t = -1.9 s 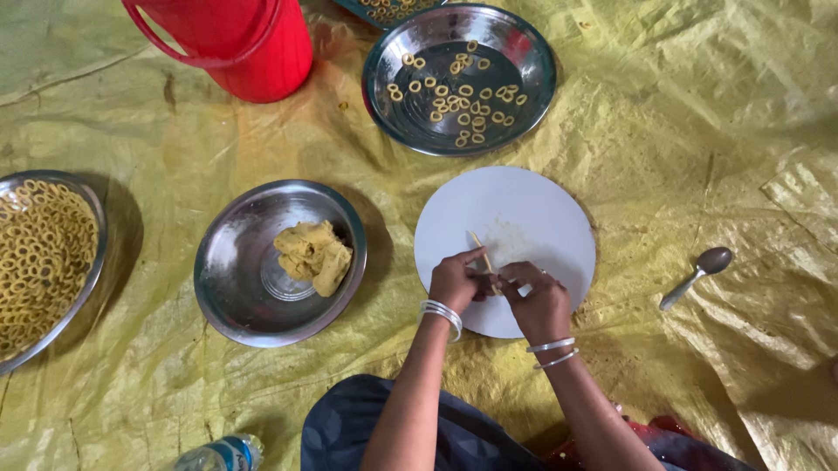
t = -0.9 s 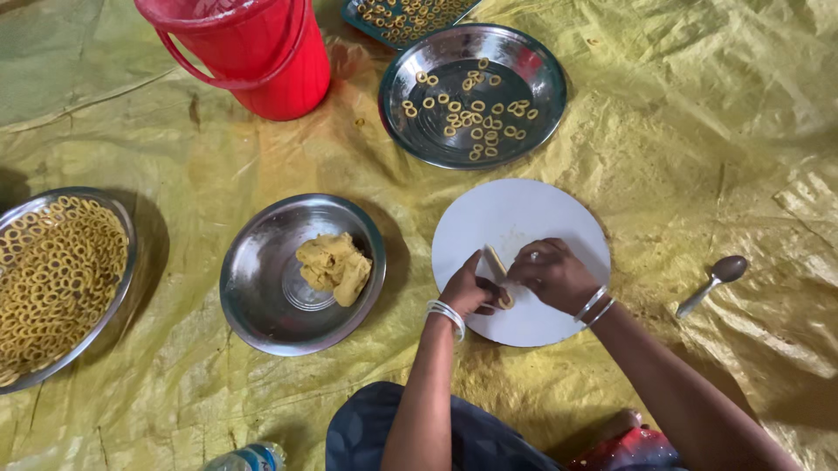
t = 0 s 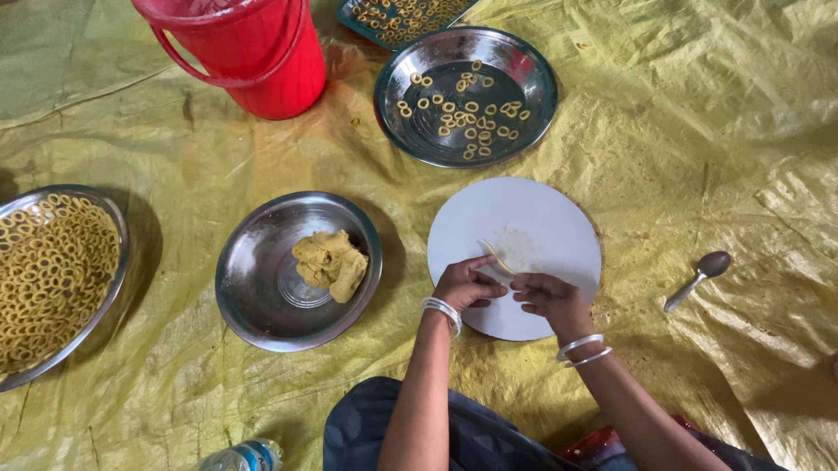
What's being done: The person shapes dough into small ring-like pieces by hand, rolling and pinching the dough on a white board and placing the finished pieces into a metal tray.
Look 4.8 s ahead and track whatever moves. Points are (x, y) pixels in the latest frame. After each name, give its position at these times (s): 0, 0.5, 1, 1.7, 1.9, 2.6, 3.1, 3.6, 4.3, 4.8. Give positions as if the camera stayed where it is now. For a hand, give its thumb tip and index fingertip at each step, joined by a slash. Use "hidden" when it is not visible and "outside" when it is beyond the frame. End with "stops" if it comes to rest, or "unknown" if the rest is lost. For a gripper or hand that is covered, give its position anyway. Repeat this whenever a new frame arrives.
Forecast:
small dough ring: (504, 298) (507, 298) (512, 84) stops
left hand: (504, 291)/(496, 257) (490, 272)/(490, 267) (467, 266)/(463, 259) (452, 258)/(456, 249) (451, 258)/(454, 250) (437, 247)/(431, 233) (437, 284)/(407, 250) (452, 295)/(411, 255) (457, 297)/(413, 257) (447, 295)/(413, 257)
right hand: (530, 291)/(522, 281) (529, 284)/(506, 288) (532, 200)/(526, 192) (487, 294)/(504, 245) (487, 299)/(497, 255) (472, 297)/(482, 238) (459, 303)/(471, 249) (487, 271)/(500, 226) (459, 296)/(465, 247) (478, 271)/(495, 223)

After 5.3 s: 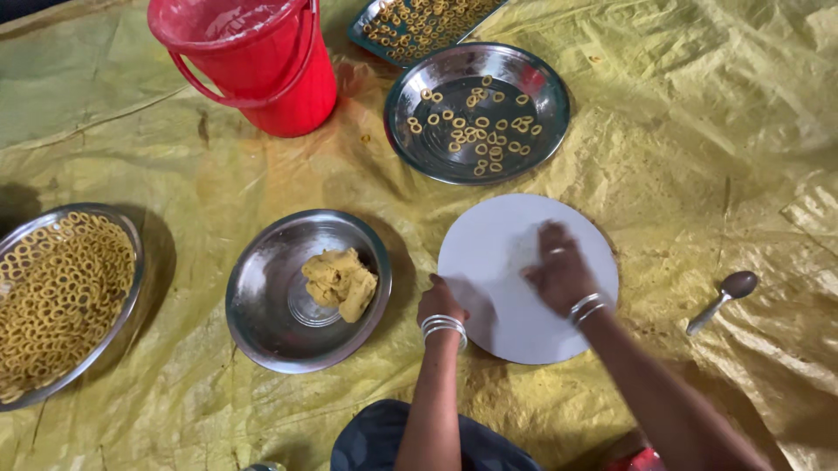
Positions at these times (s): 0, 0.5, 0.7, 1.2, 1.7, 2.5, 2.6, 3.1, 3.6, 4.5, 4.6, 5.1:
thin yellow dough strand: hidden (524, 275) (527, 276) (516, 280) (512, 281) (519, 287) (515, 287) (529, 294) (524, 290) (520, 289) (519, 289) (521, 281)
left hand: (465, 314)/(427, 276) (464, 306)/(434, 275) (499, 290)/(493, 286) (512, 289)/(507, 275) (515, 285)/(512, 288) (549, 321)/(553, 331) (548, 317)/(555, 322) (519, 288)/(512, 273) (522, 287)/(507, 268) (517, 283)/(504, 267) (516, 282)/(504, 267) (527, 289)/(516, 259)
right hand: (523, 270)/(544, 227) (546, 294)/(555, 288) (543, 310)/(543, 307) (537, 308)/(542, 295) (536, 311)/(539, 300) (517, 272)/(507, 266) (520, 270)/(518, 268) (544, 316)/(546, 306) (553, 299)/(547, 291) (530, 306)/(534, 292) (533, 306)/(537, 293) (538, 304)/(539, 291)

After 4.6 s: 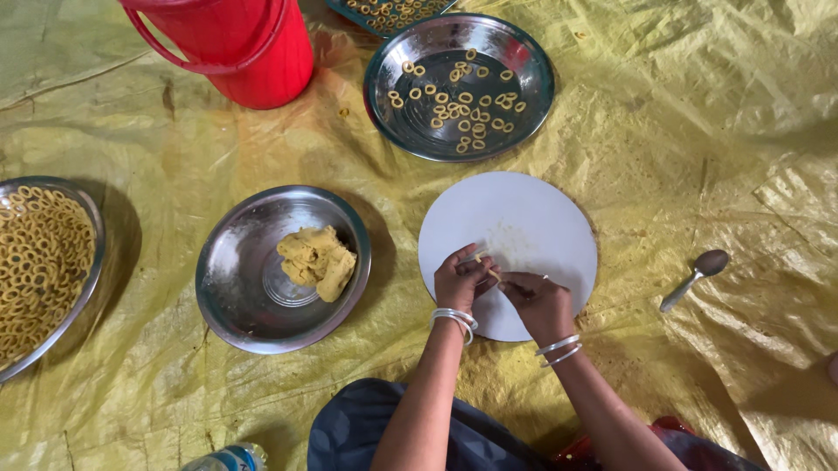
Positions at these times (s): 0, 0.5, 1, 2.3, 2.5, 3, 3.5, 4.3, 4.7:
left hand: (487, 262)/(475, 248) (498, 269)/(487, 239) (496, 276)/(486, 244) (496, 269)/(486, 242) (497, 275)/(489, 243) (503, 285)/(496, 248) (504, 285)/(498, 249) (497, 279)/(494, 253) (494, 286)/(497, 257)

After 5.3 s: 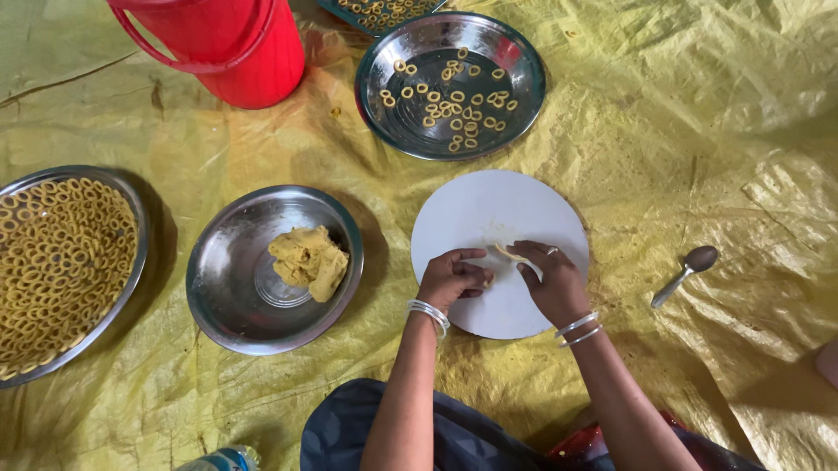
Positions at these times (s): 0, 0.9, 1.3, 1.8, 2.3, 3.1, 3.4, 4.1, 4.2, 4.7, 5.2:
thin yellow dough strand: (519, 260) (501, 253) (501, 253) (501, 253) (501, 253) (501, 253) (501, 253) (501, 253) (501, 253) (501, 253) hidden
left hand: (485, 275)/(483, 256) (480, 272)/(475, 249) (481, 272)/(479, 249) (485, 277)/(485, 261) (478, 272)/(475, 251) (488, 277)/(480, 250) (483, 270)/(480, 252) (487, 272)/(484, 262) (486, 273)/(484, 257) (467, 253)/(470, 257) (439, 245)/(443, 239)
right hand: (520, 266)/(512, 248) (497, 275)/(499, 264) (492, 277)/(494, 262) (488, 282)/(494, 257) (497, 280)/(500, 268) (505, 270)/(505, 252) (509, 271)/(501, 263) (505, 272)/(491, 273) (504, 274)/(489, 272) (504, 273)/(493, 264) (488, 266)/(516, 222)

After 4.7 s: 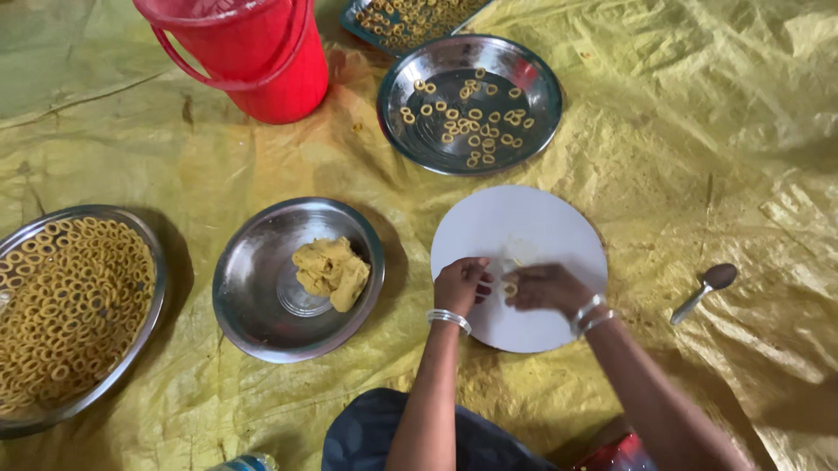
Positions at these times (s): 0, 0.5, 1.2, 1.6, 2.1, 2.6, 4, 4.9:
thin yellow dough strand: (519, 264) hidden hidden hidden hidden (517, 273) (514, 292) (515, 307)
left hand: (485, 261)/(487, 265) (457, 253)/(461, 247) (460, 251)/(465, 247) (463, 253)/(468, 247) (503, 295)/(499, 301) (504, 272)/(505, 267) (510, 287)/(512, 293) (514, 300)/(510, 305)
right hand: (521, 281)/(509, 272) (504, 275)/(533, 232) (492, 282)/(525, 242) (492, 313)/(511, 274) (515, 278)/(515, 274) (533, 282)/(534, 270) (527, 284)/(524, 270) (523, 295)/(520, 298)

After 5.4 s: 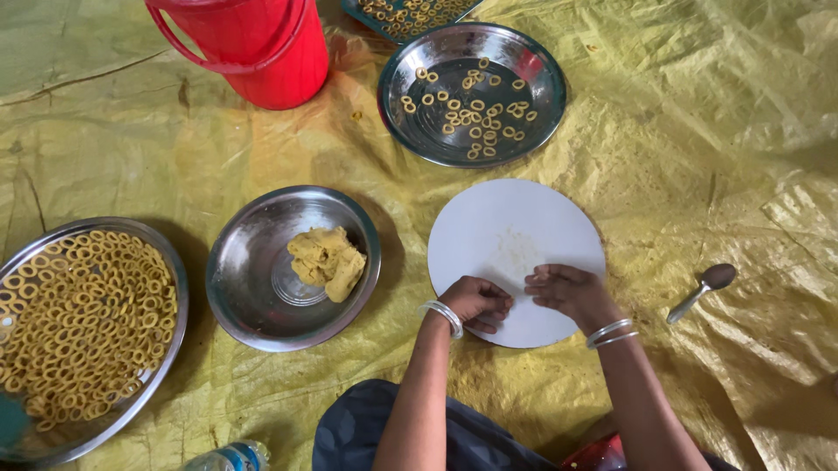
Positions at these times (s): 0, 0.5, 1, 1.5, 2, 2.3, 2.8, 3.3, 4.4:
thin yellow dough strand: (505, 286) (498, 268) (491, 249) (515, 250) hidden hidden hidden hidden hidden
large lump of yellow dough: (326, 262) (326, 262) (326, 262) (326, 262) (325, 262) (327, 254) (337, 238) (330, 239) (301, 246)
small chunk of yellow dough: hidden hidden hidden hidden hidden hidden hidden (365, 241) (475, 302)
small steel bowl: (293, 268) (293, 268) (293, 268) (293, 268) (293, 268) (295, 268) (330, 266) (323, 267) (283, 268)
left hand: (510, 302)/(508, 301) (502, 293)/(501, 295) (491, 255)/(484, 252) (488, 270)/(490, 256) (346, 269)/(311, 261) (358, 273)/(303, 264) (365, 270)/(313, 262) (363, 256)/(312, 259) (488, 291)/(482, 296)
right hand: (550, 274)/(540, 270) (548, 257)/(549, 236) (521, 242)/(519, 225) (524, 249)/(509, 251) (544, 201)/(529, 192) (503, 297)/(495, 285) (365, 254)/(354, 194) (373, 247)/(365, 215) (467, 320)/(467, 272)

